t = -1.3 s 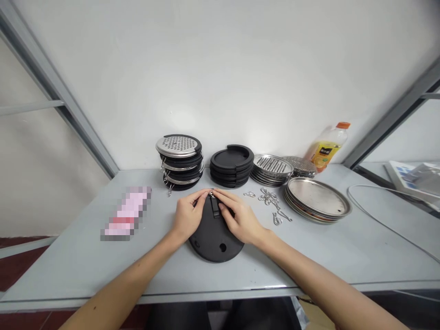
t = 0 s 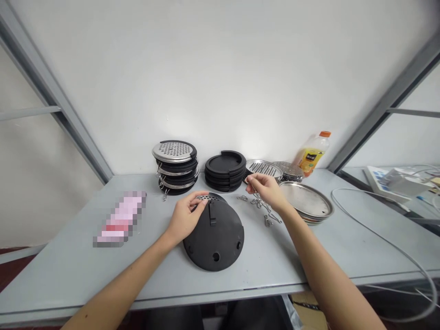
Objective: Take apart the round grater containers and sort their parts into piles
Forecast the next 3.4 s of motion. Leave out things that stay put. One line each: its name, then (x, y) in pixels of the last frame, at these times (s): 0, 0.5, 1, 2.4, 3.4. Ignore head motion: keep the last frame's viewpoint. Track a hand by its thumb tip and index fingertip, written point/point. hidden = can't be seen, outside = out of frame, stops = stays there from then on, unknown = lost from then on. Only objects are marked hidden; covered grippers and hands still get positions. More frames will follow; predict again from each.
black round plastic lid: (214, 234) (211, 230) (209, 216) (237, 158) (223, 186)
small metal clip: (250, 187) (256, 194) hidden hidden hidden
round perforated steel grater plate: (207, 198) hidden hidden (210, 215) (210, 215)
left hand: (208, 200)/(209, 195) (205, 196)/(205, 193) (193, 187)/(192, 186) (203, 200)/(201, 183) (202, 205)/(210, 192)
right hand: (248, 178)/(246, 184) (255, 189)/(255, 193) (240, 185)/(230, 193) (245, 186)/(239, 174) (266, 185)/(271, 160)

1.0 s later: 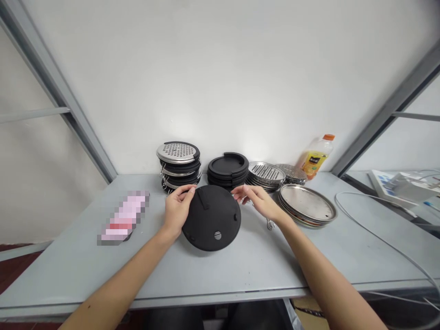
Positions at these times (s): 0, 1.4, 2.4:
black round plastic lid: (211, 217) (240, 160) (226, 187)
left hand: (196, 188)/(195, 186) (205, 200)/(204, 184) (205, 206)/(213, 193)
right hand: (242, 187)/(233, 195) (248, 188)/(242, 175) (269, 187)/(274, 162)

